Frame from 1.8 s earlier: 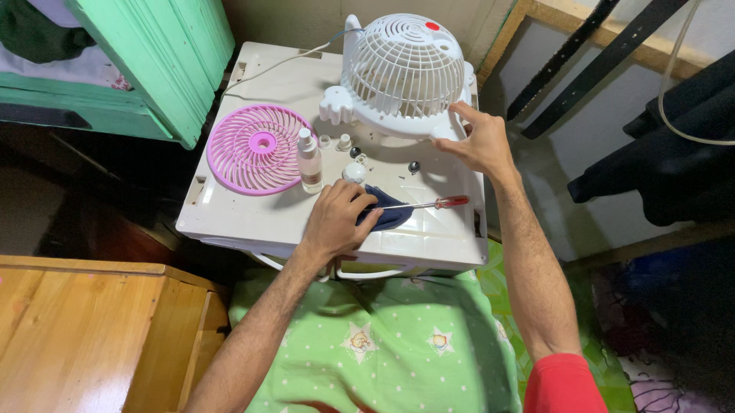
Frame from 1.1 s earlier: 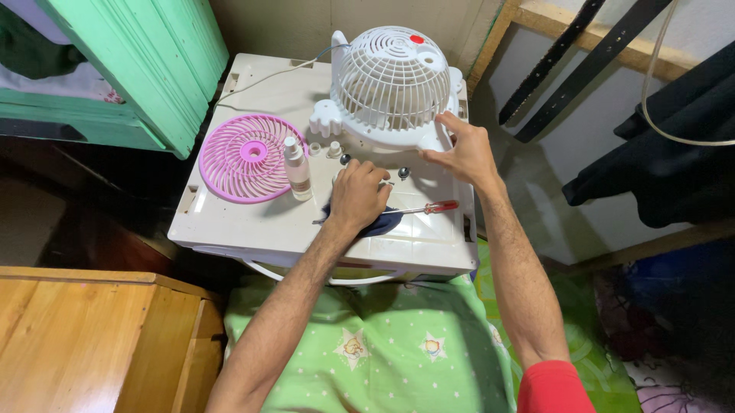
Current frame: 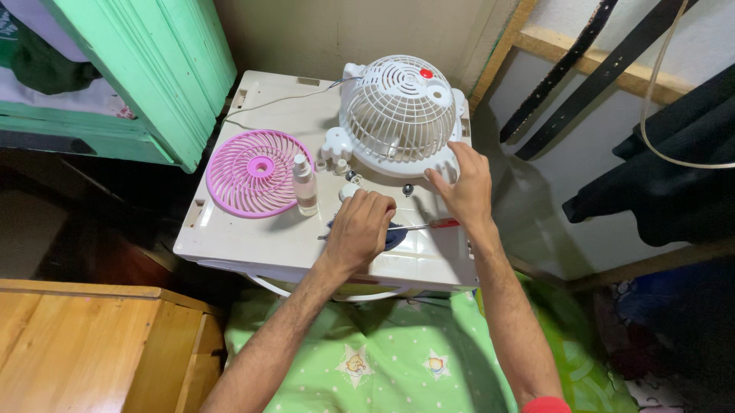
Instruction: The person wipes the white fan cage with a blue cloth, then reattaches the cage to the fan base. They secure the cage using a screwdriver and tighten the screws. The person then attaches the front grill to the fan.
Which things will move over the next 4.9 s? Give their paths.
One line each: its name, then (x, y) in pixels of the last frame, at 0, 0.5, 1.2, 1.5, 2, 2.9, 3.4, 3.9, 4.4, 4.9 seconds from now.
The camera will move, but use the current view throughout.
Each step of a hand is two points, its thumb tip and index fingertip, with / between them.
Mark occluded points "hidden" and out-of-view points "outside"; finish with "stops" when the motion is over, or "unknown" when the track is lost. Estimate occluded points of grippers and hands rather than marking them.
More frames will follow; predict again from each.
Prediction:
white fan with domed cage and red knob: (401, 115) (395, 119) (385, 97) (384, 85) (388, 93) (392, 90) (393, 97) (396, 103) (407, 113) (414, 120)
left hand: (393, 213)/(391, 208) (352, 162)/(348, 157) (329, 124)/(332, 125) (343, 126)/(346, 131) (347, 133)/(348, 142) (362, 141)/(364, 150) (368, 147)/(369, 156) (374, 151)/(380, 160) (396, 168)/(400, 178) (407, 177)/(409, 183)
right hand: (427, 174)/(449, 142) (390, 173)/(383, 180) (388, 150)/(424, 98) (387, 148)/(426, 96) (389, 156)/(426, 96) (414, 154)/(448, 91) (418, 157)/(450, 92) (426, 155)/(463, 114) (429, 171)/(439, 177) (443, 164)/(422, 162)

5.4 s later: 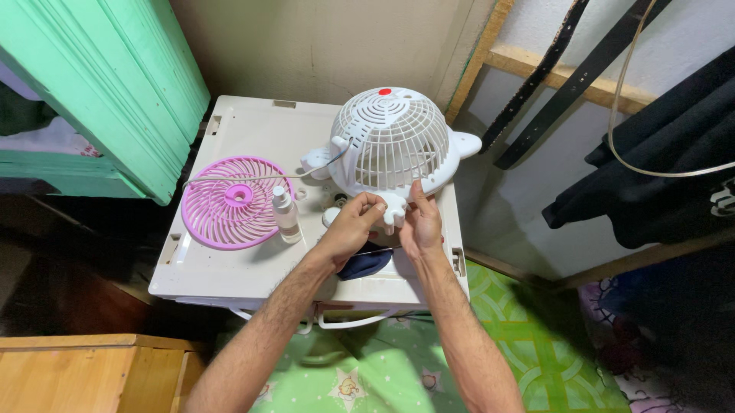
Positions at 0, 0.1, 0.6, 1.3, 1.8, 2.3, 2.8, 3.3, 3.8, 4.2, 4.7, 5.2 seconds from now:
white fan with domed cage and red knob: (392, 145) (390, 142) (386, 143) (389, 136) (392, 108) (385, 87) (383, 88) (380, 78) (380, 78) (376, 75) stops
left hand: (382, 204)/(387, 210) (381, 204)/(386, 208) (381, 205)/(387, 209) (358, 206)/(363, 205) (351, 191)/(351, 182) (345, 169)/(351, 168) (322, 141)/(354, 154) (320, 141)/(341, 128) (322, 140)/(336, 128) (312, 138)/(335, 118) (318, 139)/(342, 120) (312, 138)/(341, 126)
right hand: (420, 184)/(411, 172) (418, 182)/(408, 170) (436, 168)/(414, 162) (440, 159)/(414, 150) (454, 146)/(420, 128) (445, 127)/(413, 110) (442, 130)/(409, 113) (412, 151)/(405, 125) (397, 159)/(402, 132) (400, 151)/(404, 133) (400, 154)/(403, 128) (404, 150)/(408, 132)

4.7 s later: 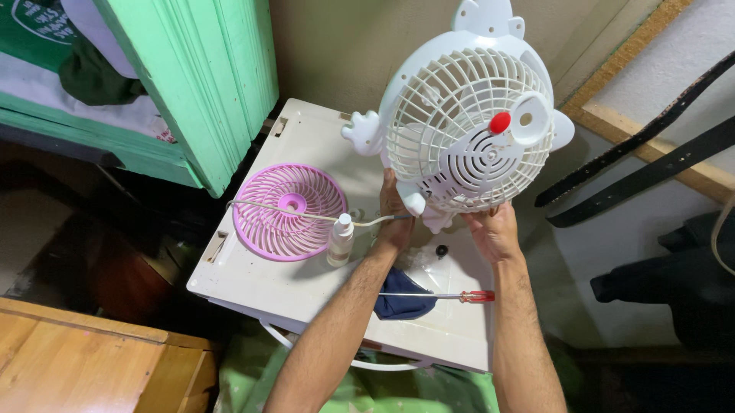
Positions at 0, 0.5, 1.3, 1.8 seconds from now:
white fan with domed cage and red knob: (465, 123) (460, 120) (445, 125) (429, 135)
left hand: (390, 173)/(417, 157) (381, 170)/(411, 160) (372, 169)/(397, 170) (376, 186)/(383, 176)
right hand: (472, 206)/(478, 177) (476, 202)/(482, 182) (464, 203)/(468, 185) (456, 201)/(457, 186)

